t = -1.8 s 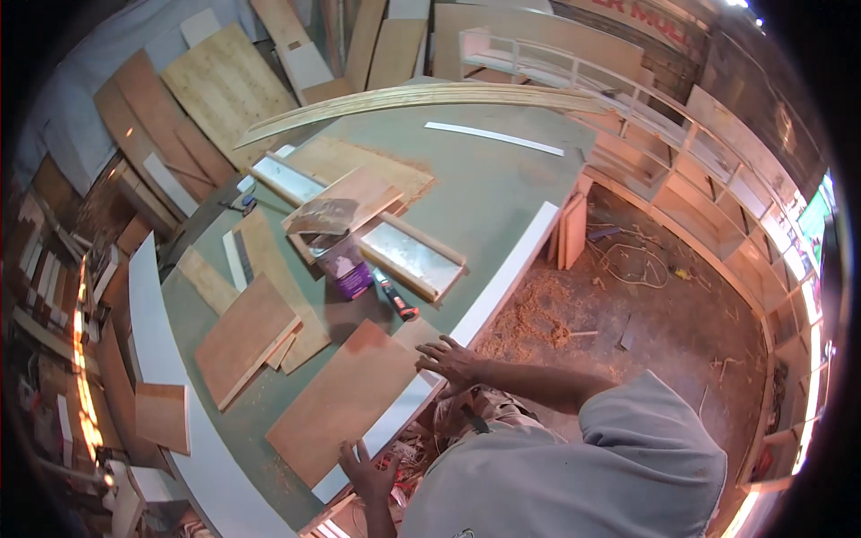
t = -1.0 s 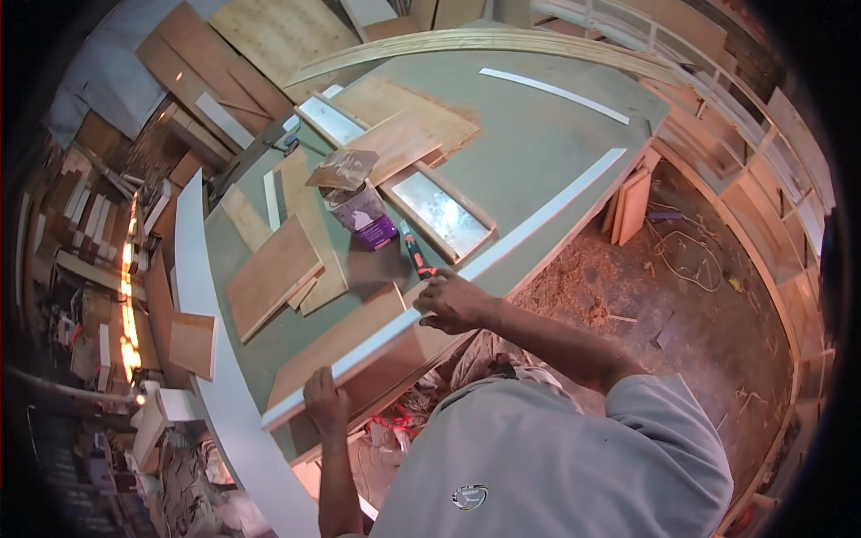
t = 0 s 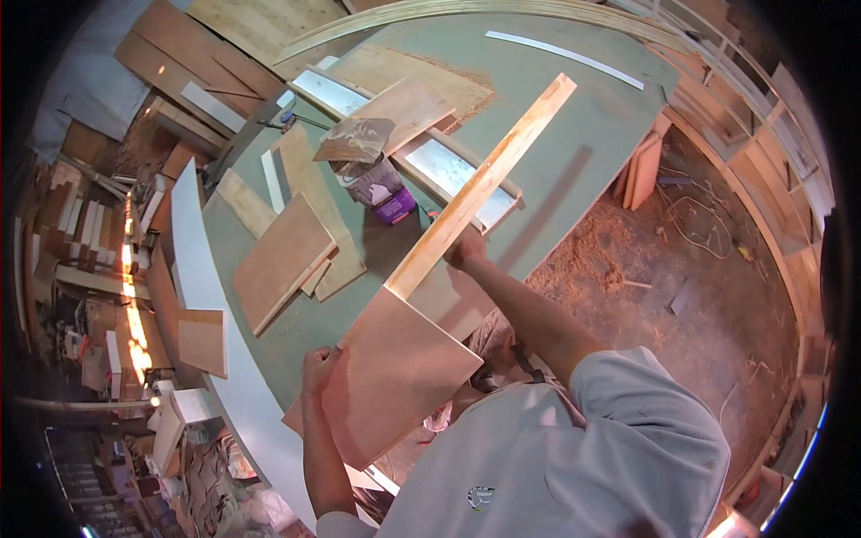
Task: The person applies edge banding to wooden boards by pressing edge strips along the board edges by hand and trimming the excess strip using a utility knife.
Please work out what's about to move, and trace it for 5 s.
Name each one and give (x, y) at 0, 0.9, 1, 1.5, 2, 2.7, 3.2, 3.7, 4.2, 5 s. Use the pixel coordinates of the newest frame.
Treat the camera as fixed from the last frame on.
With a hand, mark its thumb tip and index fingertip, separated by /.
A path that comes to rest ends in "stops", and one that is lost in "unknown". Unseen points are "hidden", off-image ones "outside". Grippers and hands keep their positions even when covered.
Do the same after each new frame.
white edge banding strip with glued back: (457, 215) (460, 252) (464, 255) (464, 256) (471, 259) (476, 253) stops
orange and black utility knife: (441, 223) (506, 302) (519, 312) (475, 278) (481, 284) (447, 340) (422, 335) (419, 332) (431, 347) (418, 331)
left hand: (335, 353)/(318, 374) (351, 348)/(343, 367) (355, 350)/(344, 368) (356, 352)/(340, 365) (359, 351)/(346, 358) (371, 298)/(353, 300) (370, 301)/(355, 299) (367, 304)/(351, 303) stops
right hand: (432, 247)/(433, 229) (488, 310)/(492, 315) (500, 324)/(504, 328) (465, 299)/(466, 287) (471, 306)/(475, 293) (445, 340)/(456, 346) (419, 335)/(435, 342) (417, 335)/(432, 339) (429, 353)/(443, 355) (418, 332)/(432, 339)

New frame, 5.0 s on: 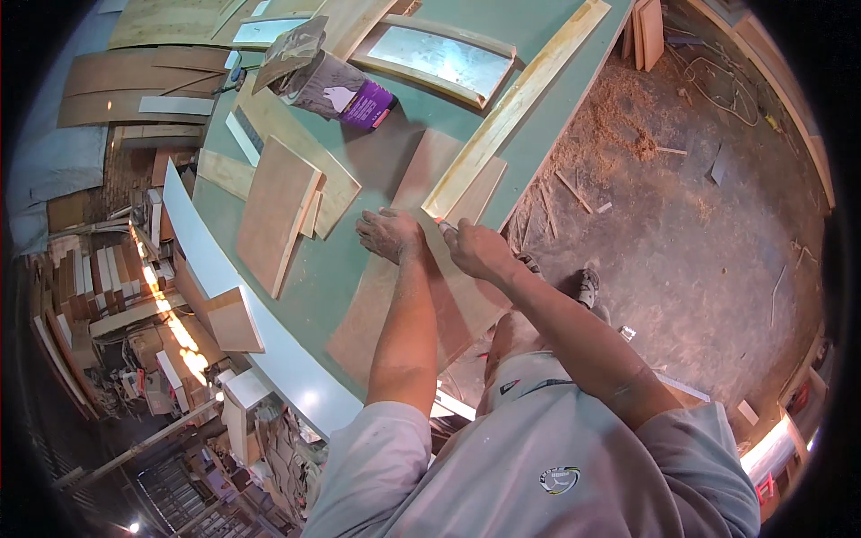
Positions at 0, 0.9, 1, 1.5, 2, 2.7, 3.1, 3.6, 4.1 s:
orange and black utility knife: (447, 230) (469, 234) (455, 226) (447, 231) (464, 234) (458, 233) (471, 237) (446, 224) (457, 235)
left hand: (380, 213)/(365, 215) (379, 214)/(364, 217) (378, 214)/(363, 218) (380, 218)/(366, 220) (379, 216)/(367, 220) (382, 215)/(365, 219) (383, 218)/(368, 221) (383, 208)/(375, 217) (389, 204)/(387, 214)
right hand: (446, 231)/(466, 236) (468, 243)/(488, 247) (458, 233)/(477, 238) (445, 235)/(465, 238) (464, 243)/(483, 247) (456, 241)/(474, 247) (469, 245)/(490, 249) (441, 228)/(463, 234) (454, 244)/(475, 249)

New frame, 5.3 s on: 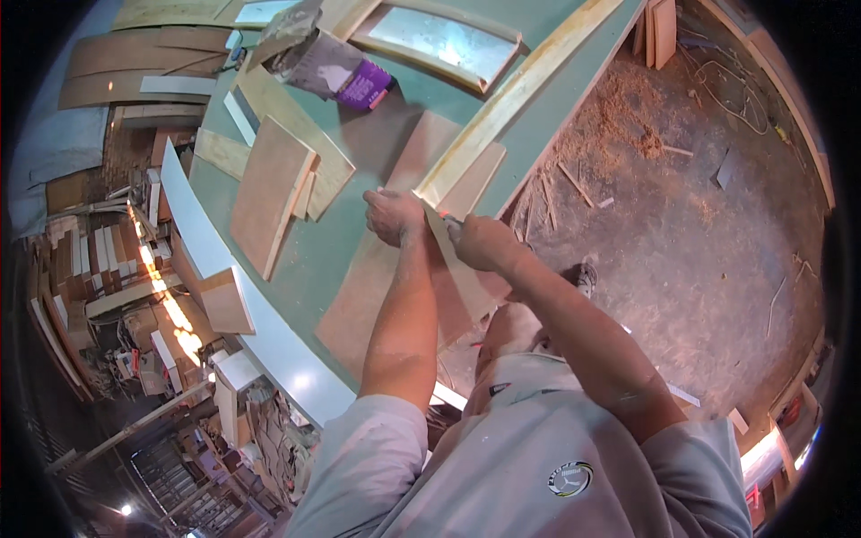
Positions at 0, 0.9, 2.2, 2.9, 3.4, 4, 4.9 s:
plywood board with white edge band: (413, 293) (438, 252) (438, 255) (437, 256) (437, 254) (437, 262) (423, 260)
white edge banding strip with glued back: (503, 106) (536, 71) (543, 76) (540, 78) (558, 79) (577, 71) outside
orange and black utility knife: (452, 222) (495, 170) (512, 172) (487, 172) (522, 183) (501, 120) (445, 37)
left hand: (383, 191)/(380, 199) (418, 138)/(417, 149) (418, 147)/(416, 154) (416, 147)/(413, 156) (411, 142)/(408, 153) (422, 137)/(420, 149) (417, 140)/(423, 152)
right hand: (452, 228)/(470, 236) (497, 174)/(514, 189) (508, 186)/(527, 202) (482, 183)/(497, 197) (519, 193)/(530, 194) (509, 129)/(504, 109) (472, 44)/(445, 40)

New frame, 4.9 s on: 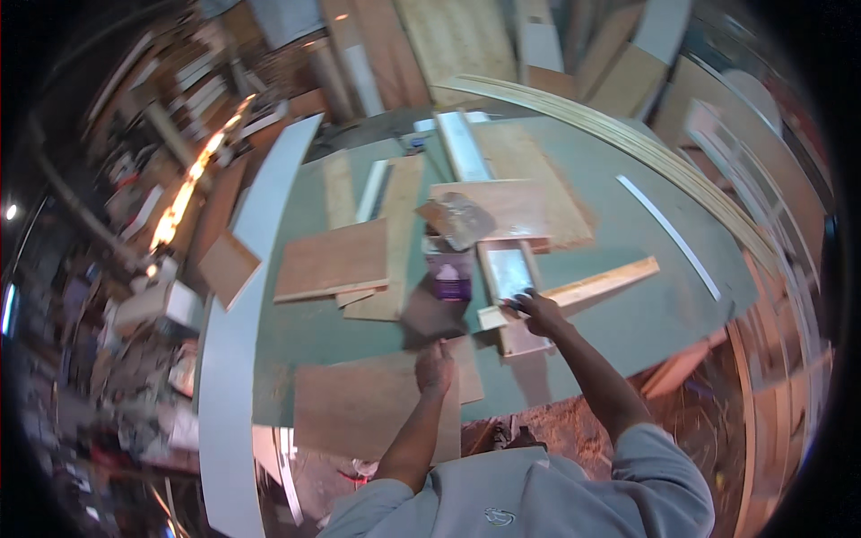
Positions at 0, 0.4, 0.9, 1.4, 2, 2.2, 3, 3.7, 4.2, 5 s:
plywood board with white edge band: (377, 406) (375, 411) (385, 404) (381, 405) (547, 446) (625, 460) (700, 455) (660, 402) (678, 372) (684, 364)
orange and black utility knife: (517, 304) (558, 330) (551, 374) stops
left hand: (442, 343)/(438, 350) (448, 343)/(440, 350) (457, 351)/(449, 356) (448, 359)/(439, 351) (597, 390)/(571, 402) (669, 431)/(651, 431) (671, 417)/(664, 423) (609, 528)/(606, 534) (642, 500)/(638, 508) (545, 529)/(549, 531)
right hand: (527, 317)/(517, 301) (550, 339)/(565, 325) (495, 414)/(506, 409) (442, 443)/(449, 445) (605, 490)/(612, 477) (671, 499)/(678, 480) (727, 463)/(730, 456) (689, 392)/(685, 386) (694, 371)/(691, 363) (648, 335)/(645, 339)

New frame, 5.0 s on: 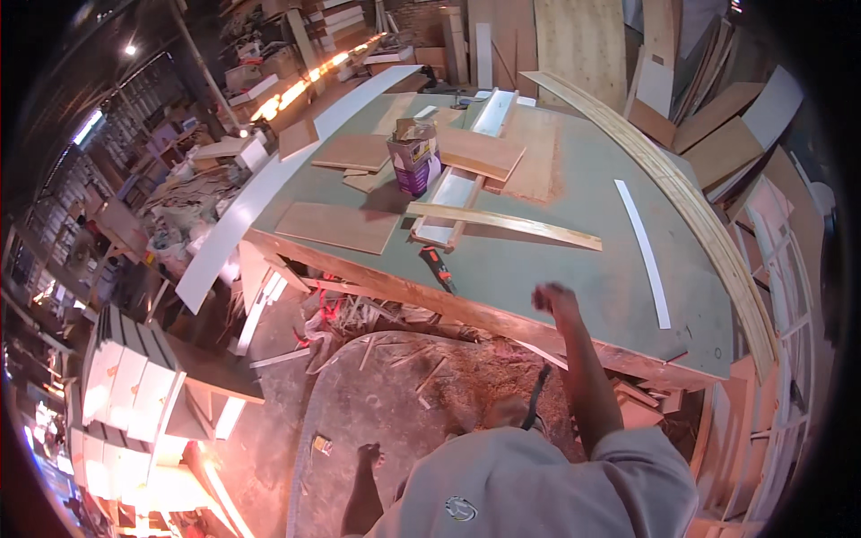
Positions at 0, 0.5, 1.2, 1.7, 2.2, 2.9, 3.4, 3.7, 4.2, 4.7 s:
white edge banding strip with glued back: (506, 223) (506, 223) (506, 223) (506, 223) (506, 223) (506, 223) (504, 231) (514, 237) (454, 225) (382, 253)
plywood board with glue-coated edge: (474, 153) (474, 153) (477, 145) (489, 95) (343, 196) (348, 222) stops
left hand: (378, 442)/(381, 448) (373, 424)/(372, 428) (344, 364)/(348, 370) (304, 293)/(304, 298) (288, 210)/(301, 216) (304, 239)/(297, 242) (299, 236)/(294, 237) (306, 248)/(303, 249) (327, 230)/(320, 212) (309, 225)/(312, 230)
right hand: (539, 287)/(536, 293) (513, 188)/(514, 191) (511, 148)/(507, 151) (538, 136)/(534, 133) (379, 203)/(376, 211) (377, 234)/(391, 239) (458, 230)/(462, 212) (473, 228)/(480, 217) (414, 217)/(409, 203) (343, 245)/(355, 235)

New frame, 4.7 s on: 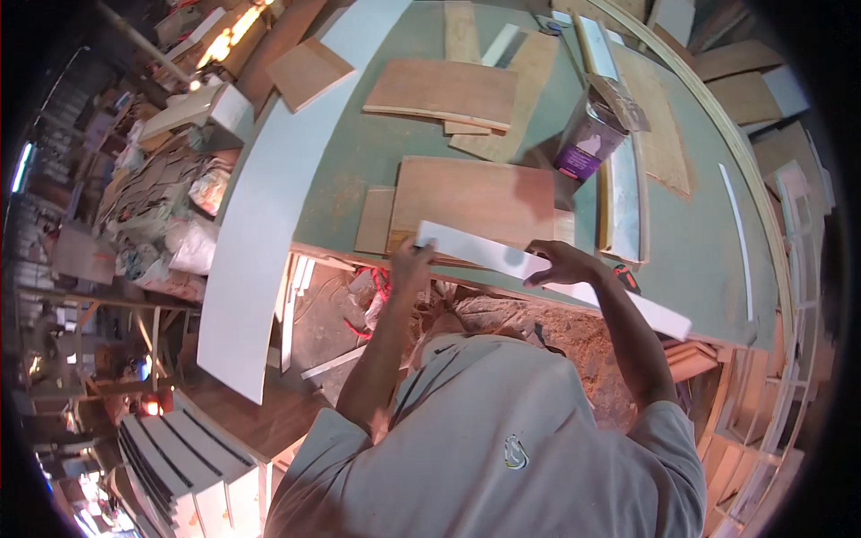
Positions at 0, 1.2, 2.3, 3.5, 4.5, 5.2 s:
white edge banding strip with glued back: (558, 273) (562, 279) (545, 285) (513, 267) stops
left hand: (436, 240)/(432, 244) (370, 249)/(358, 242) (381, 251)/(373, 242) (384, 245)/(383, 245) stops
right hand: (532, 285)/(531, 259) (552, 297)/(568, 281) (523, 295)/(523, 255) (497, 280)/(493, 250) stops

